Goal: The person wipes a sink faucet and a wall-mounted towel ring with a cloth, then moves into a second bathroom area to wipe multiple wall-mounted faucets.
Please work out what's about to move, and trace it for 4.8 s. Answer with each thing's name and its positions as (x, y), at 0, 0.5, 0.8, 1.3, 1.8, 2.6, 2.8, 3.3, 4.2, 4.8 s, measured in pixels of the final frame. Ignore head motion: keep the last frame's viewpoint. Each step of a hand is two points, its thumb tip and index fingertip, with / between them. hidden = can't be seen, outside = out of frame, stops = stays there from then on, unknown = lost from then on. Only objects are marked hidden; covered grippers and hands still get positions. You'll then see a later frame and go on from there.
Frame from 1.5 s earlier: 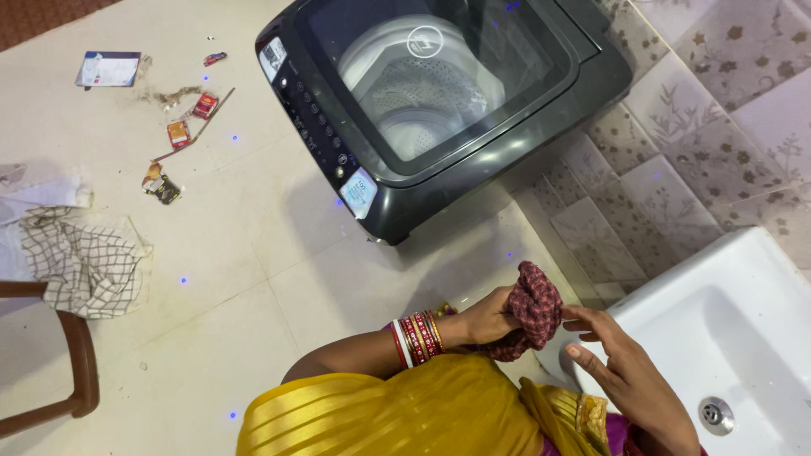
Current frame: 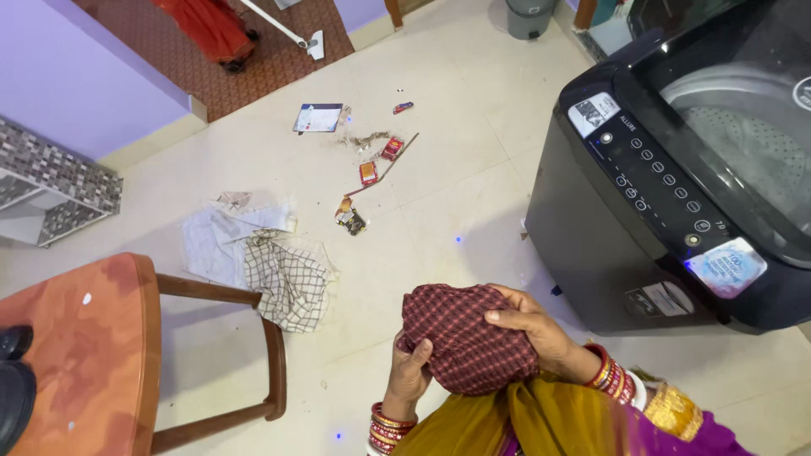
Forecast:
maroon checkered cloth: (466, 336) (404, 220) (375, 151) (408, 62) outside outside outside outside outside outside
dark brown panelled door: hidden (691, 54) (691, 54) (691, 54) (691, 54) (691, 54) (691, 54) (691, 54) outside outside
left hand: (422, 344)/(435, 314) (372, 217)/(387, 213) (353, 151)/(367, 147) (389, 54)/(400, 56) outside outside outside outside outside outside
right hand: (489, 314)/(469, 297) (415, 206)/(406, 195) (381, 134)/(378, 126) (422, 49)/(419, 50) outside outside outside outside outside outside

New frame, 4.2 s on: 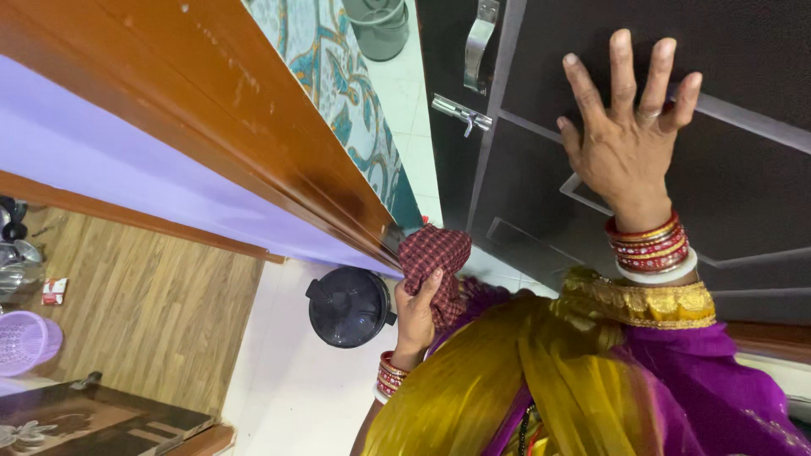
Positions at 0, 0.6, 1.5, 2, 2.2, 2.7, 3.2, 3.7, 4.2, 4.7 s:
maroon checkered cloth: (433, 263) (443, 219) (508, 61) (482, 13) outside outside outside outside outside outside
dark brown panelled door: (621, 158) (621, 116) outside (710, 38) (715, 18) (715, 18) (715, 18) (715, 18) hidden hidden
left hand: (437, 275)/(441, 260) (445, 228)/(448, 218) (514, 66)/(515, 68) (486, 16)/(488, 17) outside outside outside outside outside (218, 18)/(215, 17)
right hand: (575, 128)/(579, 79) (618, 53)/outside outside outside outside outside outside outside outside outside

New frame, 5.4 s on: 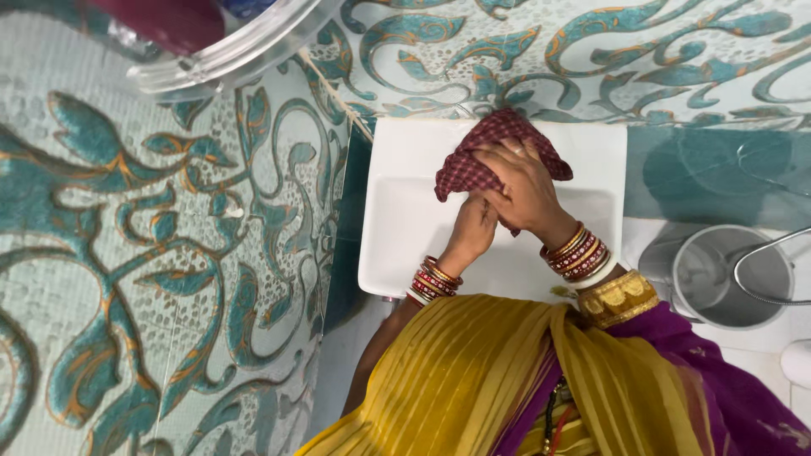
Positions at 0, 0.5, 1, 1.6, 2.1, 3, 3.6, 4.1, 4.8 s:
maroon checkered cloth: (499, 152) (493, 153) (493, 173) (482, 188) (480, 177) (500, 190) (502, 192) (501, 201) (494, 149)
left hand: (496, 206)/(503, 203) (495, 192)/(481, 168) (479, 209)/(488, 197) (453, 218)/(463, 206) (422, 202)/(413, 181) (480, 190)/(476, 161) (469, 199)/(470, 175) (477, 221)/(479, 193) (471, 154)/(466, 129)
right hand: (481, 190)/(478, 153) (484, 172)/(477, 138) (487, 219)/(479, 192) (478, 225)/(475, 191) (470, 210)/(473, 180) (494, 215)/(485, 188) (484, 226)/(482, 207) (501, 238)/(499, 210) (487, 174)/(482, 138)

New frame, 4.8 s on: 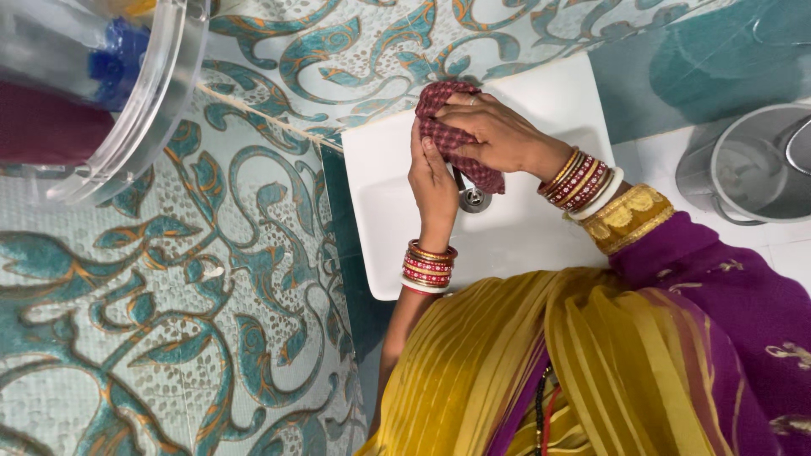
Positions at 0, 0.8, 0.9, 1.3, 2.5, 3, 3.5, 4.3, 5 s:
maroon checkered cloth: (452, 127) (464, 156) (469, 172) (468, 171) (475, 180) (450, 121) (449, 143) (462, 184) (463, 160)
left hand: (429, 140)/(419, 116) (446, 202)/(438, 177) (452, 210)/(441, 186) (451, 194)/(437, 173) (453, 220)/(437, 178) (420, 156)/(408, 136) (449, 166)/(434, 133) (454, 201)/(451, 174) (452, 164)/(448, 141)
right hand: (455, 152)/(439, 119) (478, 209)/(457, 181) (492, 214)/(466, 193) (478, 201)/(456, 173) (511, 170)/(476, 131) (490, 106)/(469, 77) (492, 160)/(459, 135) (503, 193)/(469, 184) (501, 170)/(469, 151)

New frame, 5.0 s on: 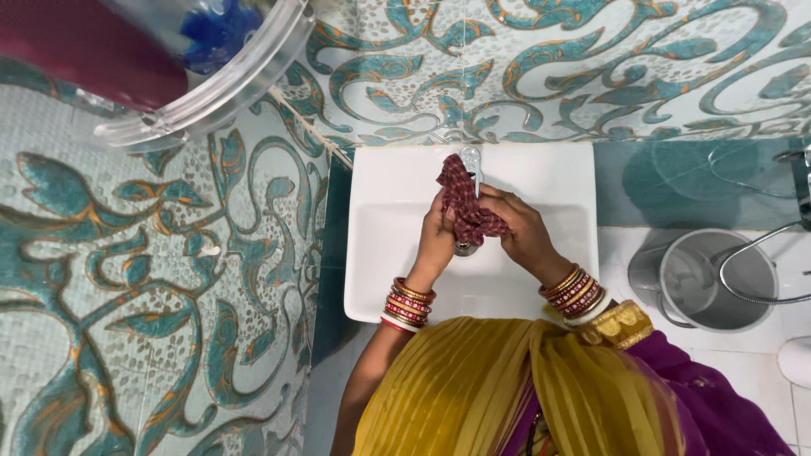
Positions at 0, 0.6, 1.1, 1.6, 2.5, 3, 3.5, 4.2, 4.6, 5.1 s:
maroon checkered cloth: (466, 205) (465, 248) (454, 192) (458, 186) (469, 205) (470, 215) (453, 206) (449, 191) (451, 223) (475, 306)
left hand: (454, 206)/(455, 184) (448, 252)/(454, 236) (464, 215)/(464, 195) (464, 207)/(460, 190) (467, 226)/(462, 208) (464, 227)/(465, 215) (445, 230)/(447, 218) (454, 211)/(452, 221) (444, 239)/(442, 241) (450, 317)/(454, 315)
right hand: (500, 223)/(477, 199) (495, 263)/(473, 244) (496, 206)/(455, 185) (476, 188)/(455, 166) (496, 218)/(484, 187) (513, 231)/(483, 197) (492, 217)/(472, 193) (469, 183)/(452, 162) (478, 224)/(457, 199) (519, 325)/(506, 277)

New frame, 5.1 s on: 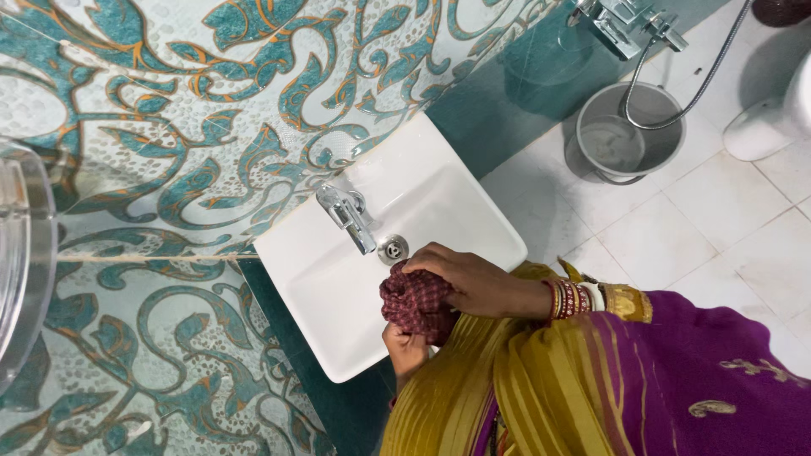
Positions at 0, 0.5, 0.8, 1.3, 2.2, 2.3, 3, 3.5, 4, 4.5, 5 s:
maroon checkered cloth: (417, 301) (453, 273) (458, 270) (463, 270) (456, 177) (448, 143) (411, 85) (412, 93) (418, 87) (415, 87) (423, 94)
left hand: (418, 320)/(419, 316) (446, 295)/(452, 303) (448, 292)/(453, 287) (428, 298)/(427, 268) (405, 214)/(392, 183) (399, 182)/(384, 154) (424, 131)/(407, 99) (423, 127)/(404, 104) (424, 131)/(409, 106) (425, 121)/(409, 110) (432, 139)/(420, 125)
right hand: (443, 297)/(402, 270) (498, 277)/(456, 239) (489, 275)/(461, 239) (506, 275)/(487, 239) (513, 173)/(515, 138) (502, 150)/(509, 112) (405, 128)/(402, 86) (398, 115)/(410, 88) (410, 114)/(424, 83) (404, 113)/(418, 88) (421, 136)/(431, 103)

